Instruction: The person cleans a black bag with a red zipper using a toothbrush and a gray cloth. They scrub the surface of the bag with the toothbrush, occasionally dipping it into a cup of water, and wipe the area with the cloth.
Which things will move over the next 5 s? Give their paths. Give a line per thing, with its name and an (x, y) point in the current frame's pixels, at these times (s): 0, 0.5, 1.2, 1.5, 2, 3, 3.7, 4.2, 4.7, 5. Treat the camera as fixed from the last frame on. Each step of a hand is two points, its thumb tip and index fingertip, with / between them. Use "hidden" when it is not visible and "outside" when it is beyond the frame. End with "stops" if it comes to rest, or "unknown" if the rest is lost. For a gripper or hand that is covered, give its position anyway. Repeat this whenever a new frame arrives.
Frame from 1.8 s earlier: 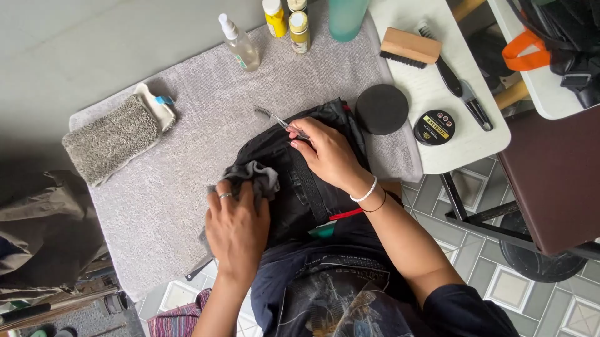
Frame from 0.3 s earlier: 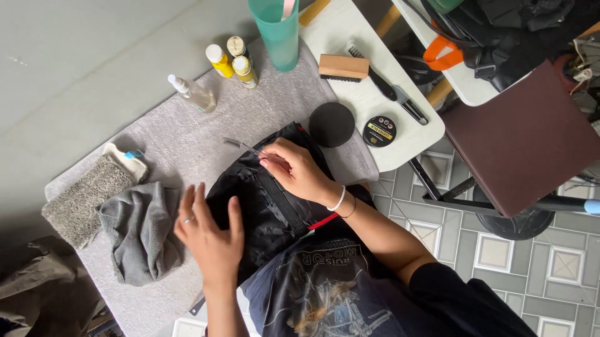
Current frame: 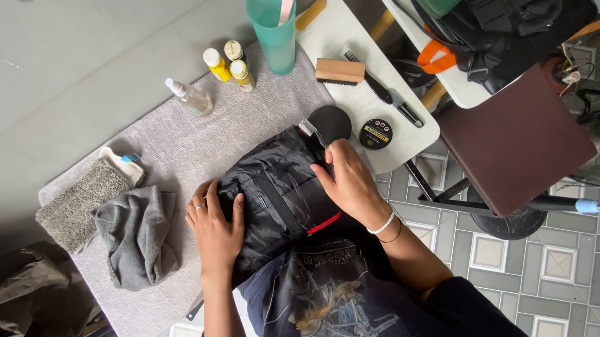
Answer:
black bag with red zipper: (274, 197) (272, 209) (243, 210) (250, 198) (248, 197) (259, 218) (258, 229) (268, 205) (263, 206) (259, 208)
clear gray toothbrush: (319, 138) (322, 142) (293, 125) (331, 156) (328, 157) (354, 161) (290, 108) (289, 5) (283, 17) (287, 99)
left hand: (241, 195)/(216, 182) (240, 211)/(230, 203) (201, 206)/(174, 192) (231, 201)/(221, 183) (303, 221)/(287, 195) (275, 161)/(275, 152) (206, 198)/(202, 205) (211, 177)/(213, 168) stops
right hand: (315, 165)/(328, 162) (314, 180)/(327, 175) (285, 158)/(301, 156) (324, 187)/(341, 187) (316, 191)/(332, 187) (317, 201)/(335, 178) (273, 152)/(297, 142) (312, 12)/(325, 18) (294, 2)/(287, 15) (306, 99)/(288, 98)

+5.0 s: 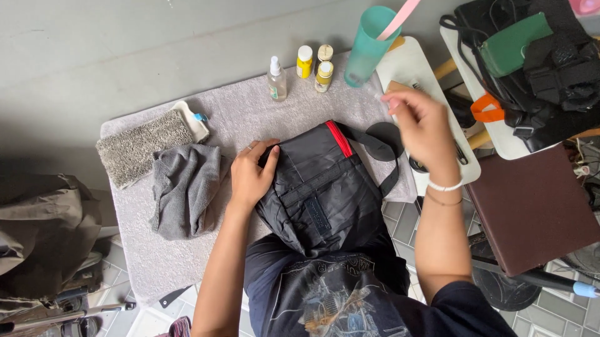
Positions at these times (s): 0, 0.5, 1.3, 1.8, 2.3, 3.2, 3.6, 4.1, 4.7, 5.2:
clear gray toothbrush: (381, 97) (309, 150) (306, 156) (309, 157) (313, 155) (321, 167) (323, 177) (333, 168) (337, 176) (343, 172)
right hand: (398, 101)/(382, 97) (324, 160)/(312, 150) (324, 160)/(312, 156) (325, 161)/(312, 156) (332, 162)/(318, 157) (340, 174)/(326, 168) (343, 184)/(328, 178) (353, 175)/(338, 168) (355, 179)/(342, 175) (362, 177)/(348, 172)

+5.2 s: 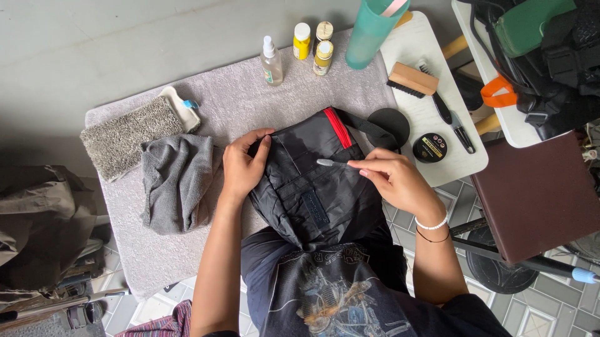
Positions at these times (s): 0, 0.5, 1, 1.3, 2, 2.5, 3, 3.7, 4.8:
clear gray toothbrush: (343, 164) (351, 163) (356, 161) (364, 157) (363, 158) (358, 158) (354, 158) (341, 159) (394, 14)
right hand: (363, 170)/(349, 165) (371, 168)/(357, 164) (375, 167)/(362, 160) (385, 164)/(373, 157) (383, 164)/(373, 158) (378, 163)/(368, 158) (373, 162)/(363, 157) (357, 162)/(349, 159) (411, 8)/(403, 23)

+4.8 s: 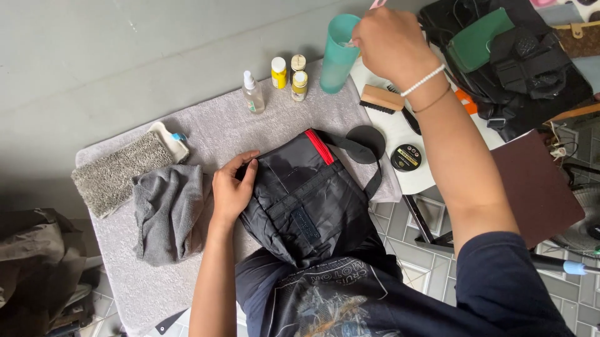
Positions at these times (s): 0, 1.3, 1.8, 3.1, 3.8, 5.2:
clear gray toothbrush: (354, 43) (288, 164) (284, 160) (304, 159) (313, 147) (329, 162)
right hand: (368, 38)/(363, 50) (305, 168)/(296, 164) (299, 163)/(291, 159) (320, 160)/(311, 158) (328, 151)/(318, 148) (348, 163)/(337, 160)

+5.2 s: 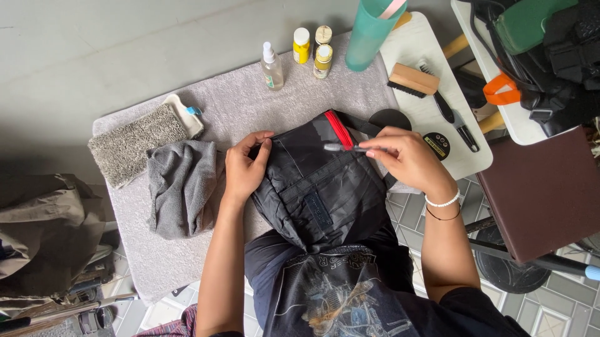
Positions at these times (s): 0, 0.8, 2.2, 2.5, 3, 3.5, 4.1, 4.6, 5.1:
clear gray toothbrush: (352, 148) (357, 145) (345, 141) (348, 124) (341, 128) (341, 120) (336, 125) (347, 133) (355, 152)
right hand: (372, 151)/(360, 147) (377, 148)/(367, 143) (365, 144)/(353, 138) (368, 130)/(358, 123) (362, 132)/(351, 127) (358, 126)/(351, 121) (354, 130)/(346, 124) (365, 138)/(356, 132) (375, 156)/(365, 152)

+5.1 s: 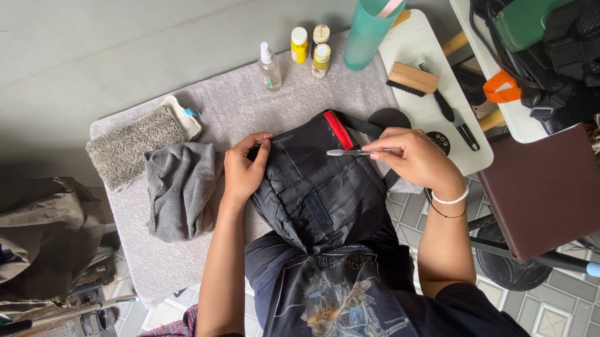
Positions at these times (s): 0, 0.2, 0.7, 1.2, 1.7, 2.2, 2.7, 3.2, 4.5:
clear gray toothbrush: (355, 153) (361, 154) (360, 157) (356, 151) (310, 150) (303, 142) (332, 131) (345, 128) (350, 120)
right hand: (375, 156)/(365, 152) (383, 159)/(372, 156) (380, 161)/(370, 157) (376, 156)/(366, 151) (328, 156)/(319, 151) (319, 148)/(310, 143) (346, 139)/(338, 132) (359, 137)/(351, 130) (366, 124)/(360, 122)

